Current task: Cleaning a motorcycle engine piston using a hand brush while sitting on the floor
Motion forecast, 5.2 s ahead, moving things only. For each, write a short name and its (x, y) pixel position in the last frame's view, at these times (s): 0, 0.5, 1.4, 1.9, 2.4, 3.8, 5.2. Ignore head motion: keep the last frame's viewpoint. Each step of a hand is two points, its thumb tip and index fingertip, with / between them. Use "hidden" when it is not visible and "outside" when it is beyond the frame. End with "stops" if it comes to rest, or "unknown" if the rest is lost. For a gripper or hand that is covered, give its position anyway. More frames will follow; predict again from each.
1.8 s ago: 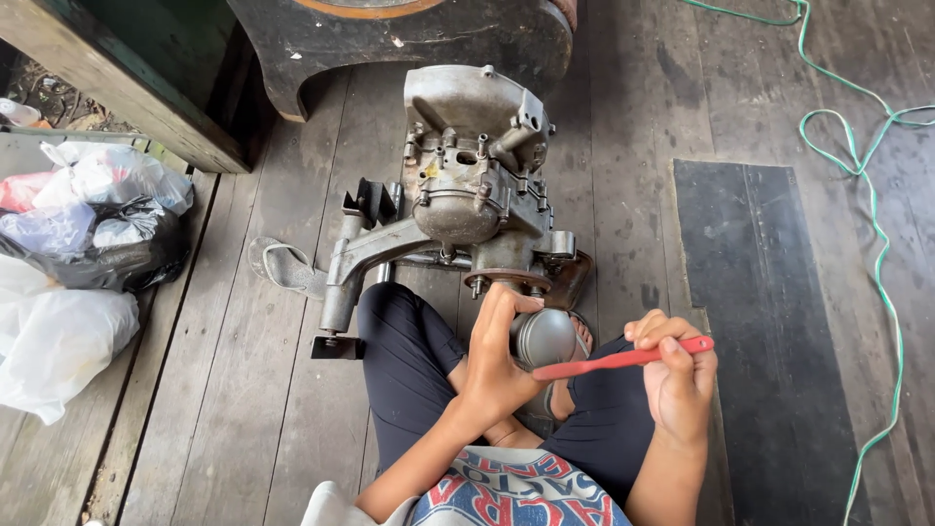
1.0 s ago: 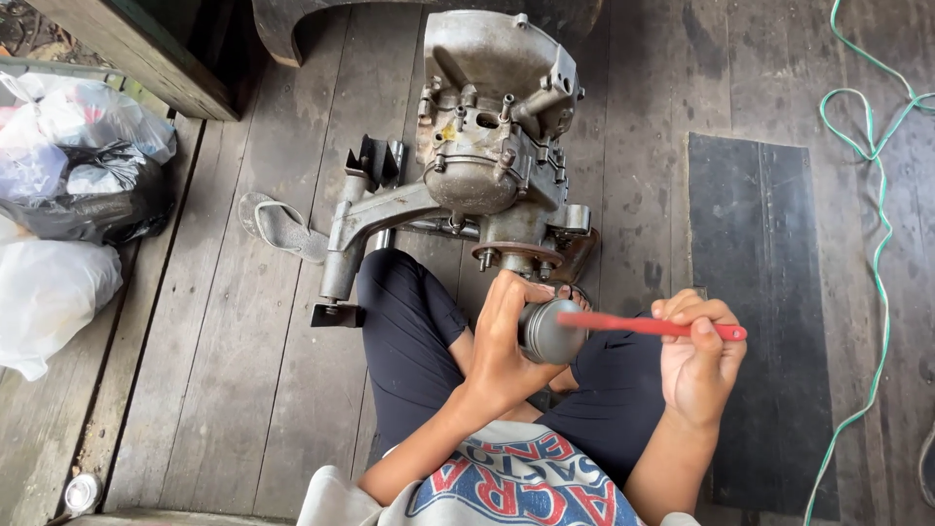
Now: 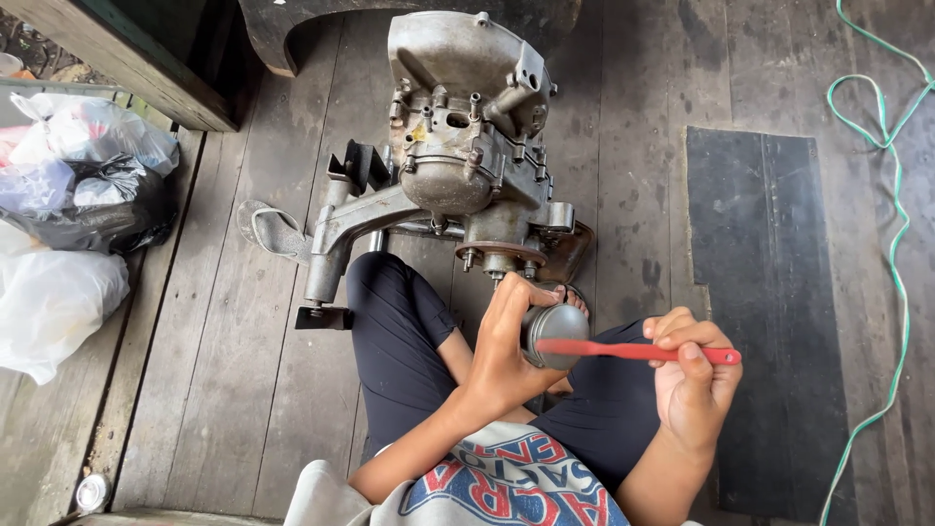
silver metal piston: (554, 336) (564, 337) (513, 319) (506, 333) (521, 334) (543, 341) (518, 328)
red-handled brush: (640, 351) (653, 354) (623, 339) (622, 325) (628, 327) (643, 361) (617, 339)
left hand: (572, 351)/(554, 306) (586, 350)/(566, 302) (544, 338)/(508, 287) (538, 350)/(504, 298) (548, 348)/(519, 299) (573, 354)/(546, 308) (486, 291)/(546, 292)
right hand: (683, 345)/(665, 350) (701, 345)/(682, 353) (670, 316)/(647, 334) (667, 305)/(646, 321) (676, 308)/(651, 323) (690, 349)/(665, 357) (663, 333)/(642, 338)

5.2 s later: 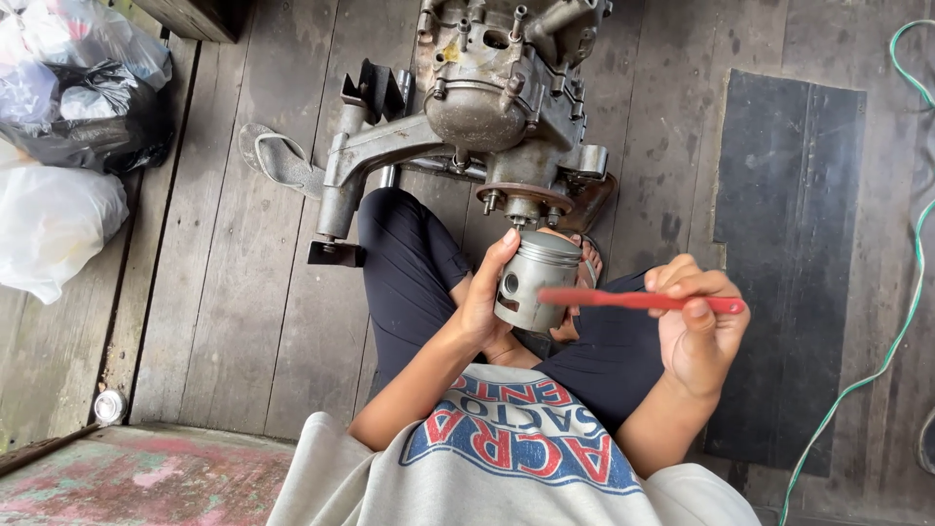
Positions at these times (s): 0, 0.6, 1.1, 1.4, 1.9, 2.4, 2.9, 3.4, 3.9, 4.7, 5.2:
red-handled brush: (641, 300) (628, 291) (628, 290) (633, 300) (645, 312) (630, 318) (624, 292) (618, 283) (615, 303) (604, 307) (616, 274)
left hand: (506, 239)/(569, 243) (494, 241)/(545, 245) (487, 233)/(551, 252) (490, 236)/(556, 259) (513, 243)/(556, 250) (519, 236)/(559, 245) (492, 229)/(545, 237) (484, 225)/(551, 258) (494, 229)/(550, 257) (500, 229)/(563, 259) (491, 227)/(558, 266)
right hand: (695, 297)/(668, 300) (679, 283)/(652, 290) (682, 287)/(653, 292) (686, 298)/(658, 300) (702, 308)/(670, 311) (678, 297)/(650, 313) (678, 276)/(649, 291) (670, 272)/(643, 283) (665, 289)/(635, 300) (653, 296)/(627, 297) (663, 262)/(636, 271)

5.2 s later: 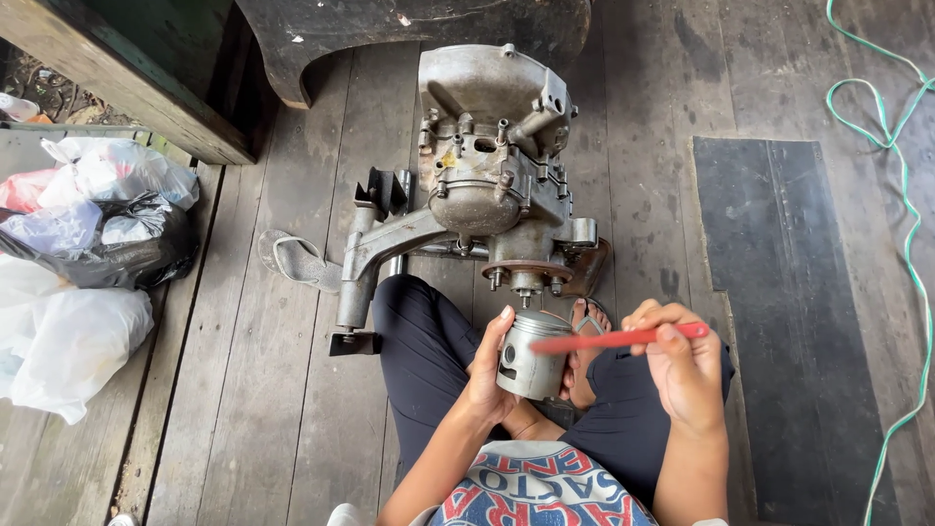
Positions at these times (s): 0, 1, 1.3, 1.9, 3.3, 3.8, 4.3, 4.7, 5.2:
silver metal piston: (533, 354) (545, 359) (550, 362) (551, 367) (541, 369) stops
red-handled brush: (619, 339) (633, 351) (639, 350) (646, 351) (619, 376) (621, 360) (604, 386) (606, 377) (618, 351)
left hand: (500, 307)/(566, 336) (518, 315)/(576, 338) (522, 315)/(589, 352) (525, 320)/(589, 351) (524, 354)/(578, 346) (515, 344)/(576, 343) (514, 351)/(579, 363) (512, 346)/(575, 346) (513, 345)/(576, 344)
right hand: (659, 324)/(637, 334) (676, 342)/(655, 342) (683, 341)/(661, 339) (689, 340)/(670, 340) (656, 352)/(637, 360) (660, 341)/(637, 346) (641, 359)/(622, 368) (641, 350)/(622, 360) (656, 333)/(639, 339)

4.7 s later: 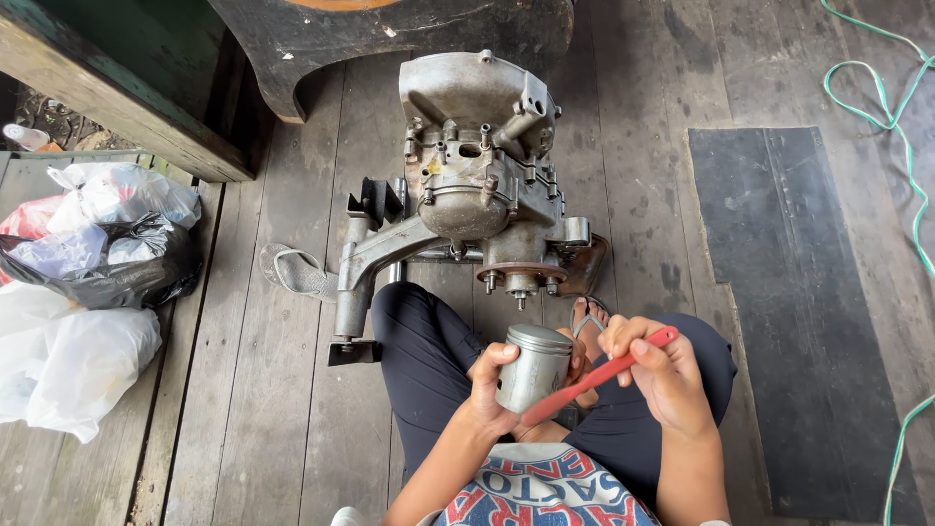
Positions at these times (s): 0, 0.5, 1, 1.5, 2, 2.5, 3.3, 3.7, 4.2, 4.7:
red-handled brush: (600, 376) (612, 349) (597, 385) (612, 342) (603, 382) (613, 358) (617, 352) (625, 342) (617, 346) (602, 367)
left hand: (507, 349)/(571, 346) (506, 347)/(571, 343) (509, 349)/(570, 345) (504, 339)/(575, 355) (501, 330)/(564, 358) (501, 330)/(565, 356) (519, 346)/(575, 344) (512, 334)/(551, 327) (533, 341)/(545, 318) (537, 332)/(526, 317)
right hand: (634, 346)/(616, 357) (649, 329)/(632, 336) (630, 351)/(615, 361) (653, 328)/(634, 329) (639, 356)/(621, 366) (652, 338)/(632, 348) (657, 330)/(639, 340) (664, 323)/(640, 343) (656, 325)/(633, 342) (633, 339)/(613, 359)

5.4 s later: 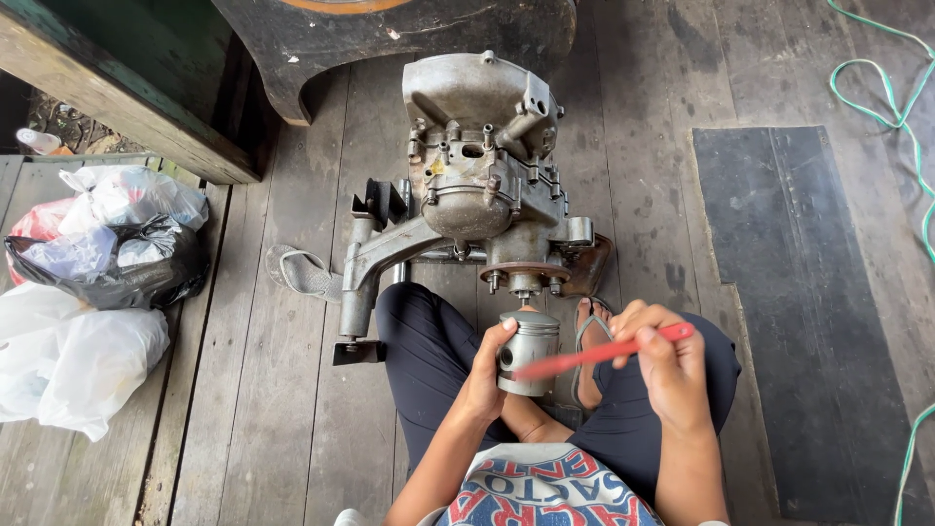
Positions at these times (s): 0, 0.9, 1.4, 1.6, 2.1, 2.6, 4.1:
red-handled brush: (603, 352) (592, 367) (602, 348) (605, 340) (596, 368) (602, 346) (595, 364)
left hand: (509, 321)/(535, 315) (510, 323)/(538, 333) (521, 325)/(544, 330) (522, 328)/(549, 331) (525, 328)/(545, 336) stops
right hand: (641, 329)/(619, 347) (625, 345)/(607, 354) (638, 329)/(615, 346) (645, 321)/(622, 334) (626, 345)/(606, 358) (639, 326)/(617, 341) (631, 343)/(611, 350)

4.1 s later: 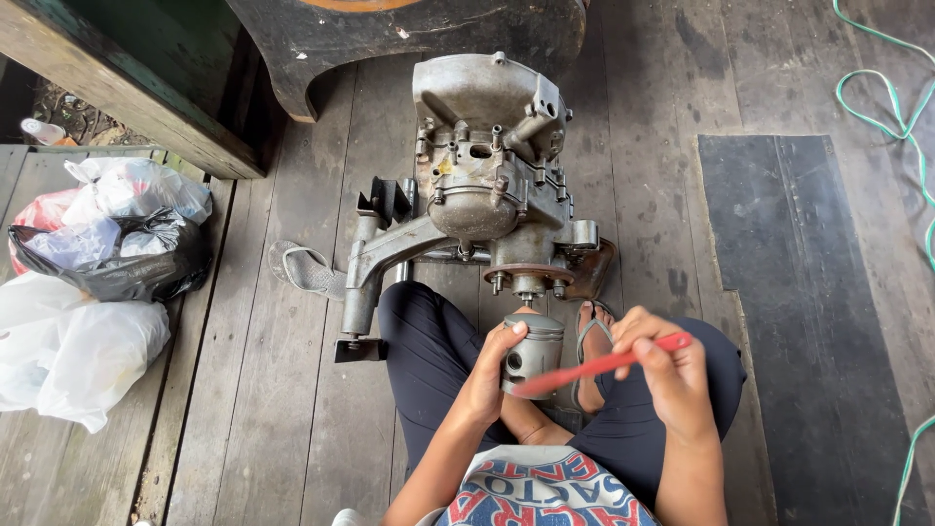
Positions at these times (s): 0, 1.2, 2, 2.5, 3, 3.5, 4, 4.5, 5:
red-handled brush: (602, 365) (609, 355) (618, 344) (596, 373) (612, 347) (616, 342) (601, 363) (609, 353) (620, 341)
right hand: (638, 345)/(618, 352) (649, 337)/(628, 344) (657, 330)/(638, 336) (628, 352)/(611, 363) (653, 332)/(632, 338) (655, 328)/(636, 331) (638, 344)/(618, 352) (653, 332)/(630, 341) (663, 325)/(643, 333)

